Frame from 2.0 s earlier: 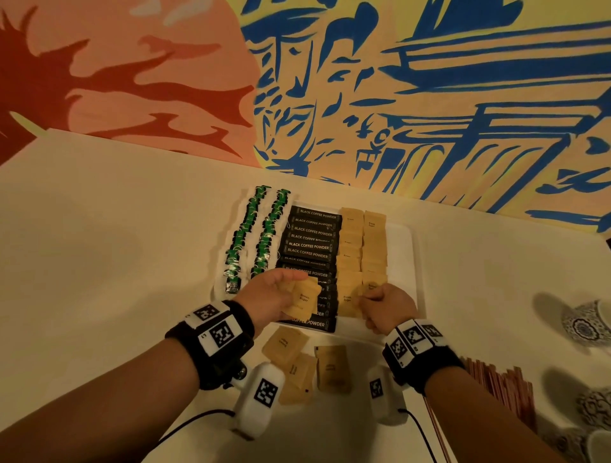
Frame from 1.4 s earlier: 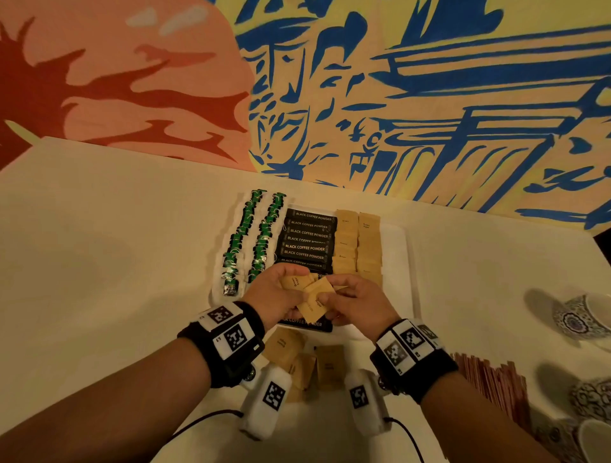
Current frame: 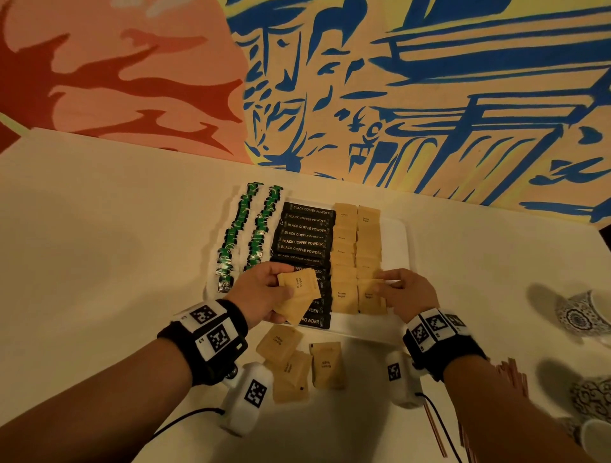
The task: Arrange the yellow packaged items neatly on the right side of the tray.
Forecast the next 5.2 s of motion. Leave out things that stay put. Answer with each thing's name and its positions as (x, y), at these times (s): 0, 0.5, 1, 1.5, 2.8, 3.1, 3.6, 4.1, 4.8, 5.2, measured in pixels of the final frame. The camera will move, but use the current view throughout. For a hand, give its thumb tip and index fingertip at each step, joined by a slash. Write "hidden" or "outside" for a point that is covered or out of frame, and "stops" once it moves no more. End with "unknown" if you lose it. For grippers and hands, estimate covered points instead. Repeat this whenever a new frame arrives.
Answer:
small stack of yellow packets: (299, 292) (305, 296) (300, 309) (309, 321) (298, 289) (311, 293) (348, 309) (365, 296) (347, 292) (350, 296)
yellow sugar packet: hidden hidden (317, 280) (314, 297) (343, 295) (343, 299) hidden hidden hidden hidden
yellow sugar packet: hidden hidden hidden hidden hidden hidden hidden hidden (374, 310) (373, 297)
left hand: (292, 289)/(293, 270) (301, 292)/(300, 273) (293, 286)/(300, 282) (309, 305)/(305, 279) (287, 292)/(292, 277) (297, 297)/(301, 280) (330, 308)/(340, 300) (355, 303)/(347, 283) (344, 304)/(353, 293) (350, 306)/(355, 275)
right hand: (372, 285)/(377, 276) (367, 271)/(370, 267) (333, 286)/(333, 282) (318, 313)/(324, 276) (351, 287)/(345, 280) (339, 279)/(335, 276) (368, 282)/(340, 303) (377, 295)/(370, 276) (378, 303)/(382, 292) (367, 310)/(386, 281)

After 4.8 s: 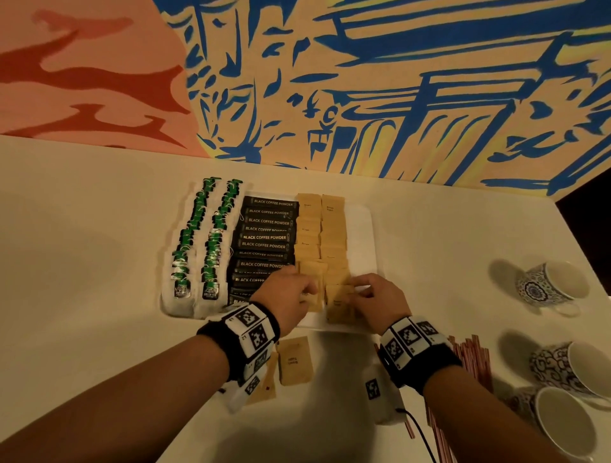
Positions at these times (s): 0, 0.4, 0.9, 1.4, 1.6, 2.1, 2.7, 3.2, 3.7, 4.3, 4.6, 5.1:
yellow sugar packet: (340, 301) (338, 287) (338, 285) (336, 298) (336, 298) (336, 298) (336, 298) (336, 298) (336, 298) (336, 298) hidden hidden
yellow sugar packet: (295, 360) (295, 360) (295, 360) (295, 360) (295, 359) (290, 353) (295, 361) (294, 325) (306, 301) (347, 274) (333, 282) (311, 296)
bunch of yellow packets: (264, 382) (264, 382) (264, 382) (249, 381) (247, 378) (253, 378) (220, 349) (235, 355) (263, 334) (261, 304) (256, 305) (245, 294)
left hand: (308, 298)/(317, 285) (315, 299)/(319, 267) (315, 295)/(313, 262) (266, 345)/(261, 328) (267, 394)/(250, 330) (258, 382)/(266, 338) (222, 342)/(243, 317) (236, 331)/(256, 334) (278, 312)/(286, 305) (259, 297)/(275, 284) (254, 299)/(269, 285) (246, 290)/(262, 275)
right hand: (344, 293)/(348, 282) (332, 301)/(351, 269) (328, 303)/(344, 269) (320, 341)/(321, 338) (292, 366)/(312, 336) (274, 370)/(303, 328) (283, 384)/(308, 337) (302, 331)/(294, 333) (312, 304)/(310, 303) (350, 293)/(339, 271) (338, 274)/(334, 272) (313, 298)/(316, 293)

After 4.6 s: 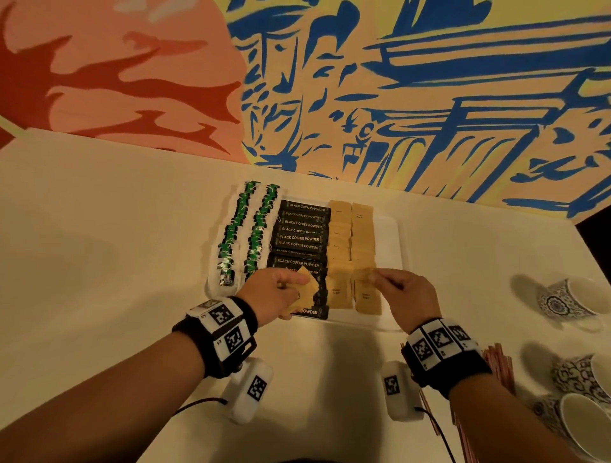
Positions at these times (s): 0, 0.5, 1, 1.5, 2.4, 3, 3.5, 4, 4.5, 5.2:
yellow sugar packet: (366, 281) (341, 295) (337, 291) (346, 283) (361, 286) (368, 290) (370, 306) (368, 298) (369, 300) (371, 309)
bunch of yellow packets: (304, 291) (297, 282) (298, 280) (301, 294) (319, 304) (329, 299) (312, 284) (314, 288) (324, 290) (331, 288)
yellow sugar packet: hidden hidden hidden (330, 297) (345, 300) (345, 300) (345, 300) (345, 300) (345, 300) hidden
left hand: (293, 291)/(308, 279) (287, 282)/(302, 269) (288, 284)/(297, 259) (299, 293)/(311, 269) (313, 286)/(329, 288) (323, 281)/(338, 279) (307, 270)/(317, 267) (309, 273)/(319, 269) (319, 276)/(329, 270) (337, 290)/(334, 263)
right hand: (371, 273)/(368, 272) (344, 296)/(346, 292) (346, 287)/(355, 283) (352, 288)/(349, 284) (367, 289)/(365, 284) (375, 294)/(373, 292) (378, 304)/(379, 303) (360, 311)/(378, 296) (374, 298)/(381, 300) (356, 287)/(357, 280)

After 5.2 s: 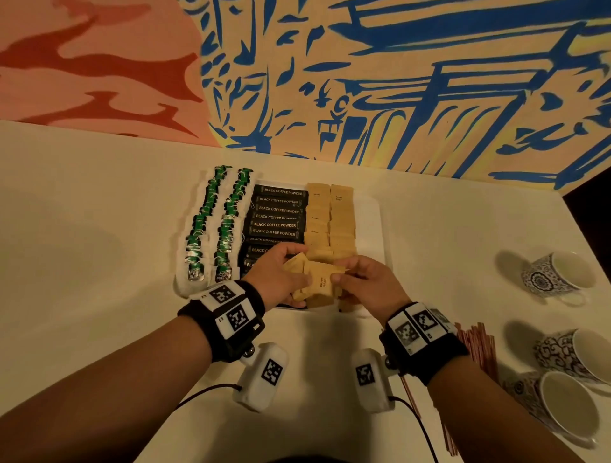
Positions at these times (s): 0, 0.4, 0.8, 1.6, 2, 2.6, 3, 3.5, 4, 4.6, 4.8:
bunch of yellow packets: (307, 277) (305, 276) (285, 329) (286, 279) (310, 274) (341, 289) (345, 286) (326, 270) (326, 289) (320, 292) (320, 292)
yellow sugar packet: (324, 281) (349, 279) (349, 289) (342, 281) hidden hidden hidden hidden hidden hidden hidden
yellow sugar packet: hidden hidden hidden hidden hidden hidden (388, 274) (379, 281) (350, 293) stops
left hand: (312, 279)/(308, 251) (303, 249)/(305, 258) (304, 306)/(312, 283) (278, 276)/(294, 252) (304, 277)/(314, 256) (328, 276)/(335, 271) (331, 296)/(356, 293) (331, 310)/(352, 288) (324, 305)/(338, 274) (311, 287)/(316, 251) (312, 287)/(313, 249)
right hand: (332, 275)/(333, 267) (354, 278)/(352, 276) (355, 286)/(352, 286) (323, 288)/(332, 278) (327, 272)/(324, 267) (370, 305)/(354, 277) (392, 279)/(391, 276) (388, 285)/(383, 282) (362, 294)/(362, 285) (365, 285)/(372, 254) (363, 280)/(369, 252)

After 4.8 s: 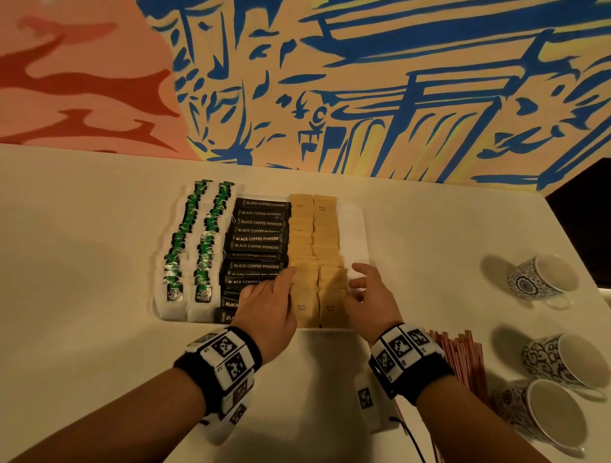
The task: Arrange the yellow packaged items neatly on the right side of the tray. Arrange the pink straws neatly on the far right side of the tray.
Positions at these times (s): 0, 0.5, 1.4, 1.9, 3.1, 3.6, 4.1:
pile of pink straws: (459, 360) (459, 360) (459, 360) (444, 371) (347, 372) (286, 393) (287, 392)
left hand: (295, 303)/(295, 264) (288, 278)/(289, 241) (313, 334)/(335, 313) (351, 408)/(379, 372) (311, 438)/(334, 391) (273, 437)/(295, 350) (263, 447)/(268, 342)
right hand: (347, 292)/(353, 263) (347, 276)/(348, 248) (351, 332)/(362, 300) (407, 392)/(471, 367) (339, 416)/(354, 368) (300, 428)/(278, 372) (292, 446)/(307, 342)

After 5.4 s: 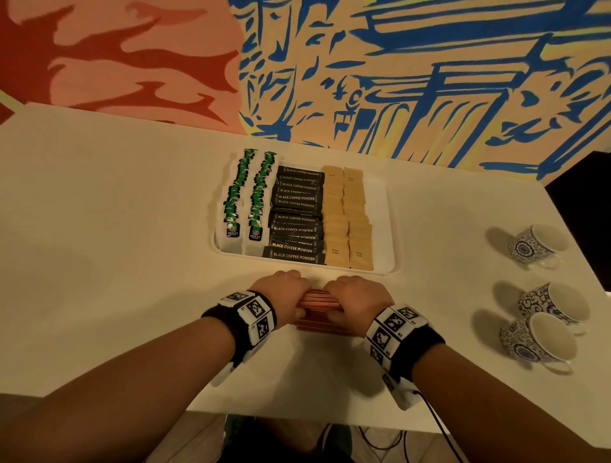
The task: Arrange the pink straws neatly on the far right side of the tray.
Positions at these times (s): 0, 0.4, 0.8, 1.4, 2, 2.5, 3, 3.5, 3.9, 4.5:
pile of pink straws: (320, 310) (319, 308) (321, 319) (321, 319) (309, 306) (310, 306) (267, 292) stops
handful of pink straws: hidden hidden (308, 279) (305, 288) (274, 270) (278, 266) (249, 235) (221, 246) (233, 260) (218, 209)
left hand: (307, 309)/(309, 291) (302, 291)/(306, 278) (298, 293)/(300, 281) (301, 301)/(304, 286) (263, 279)/(267, 267) (272, 280)/(275, 266) (275, 253)/(270, 256) (243, 253)/(243, 245) unknown
right hand: (325, 310)/(324, 289) (319, 298)/(320, 279) (296, 290)/(307, 273) (300, 297)/(303, 276) (318, 326)/(311, 292) (314, 308)/(321, 267) (251, 193)/(230, 200) (194, 238)/(178, 226) (215, 252)/(196, 248) (231, 274)/(251, 216)

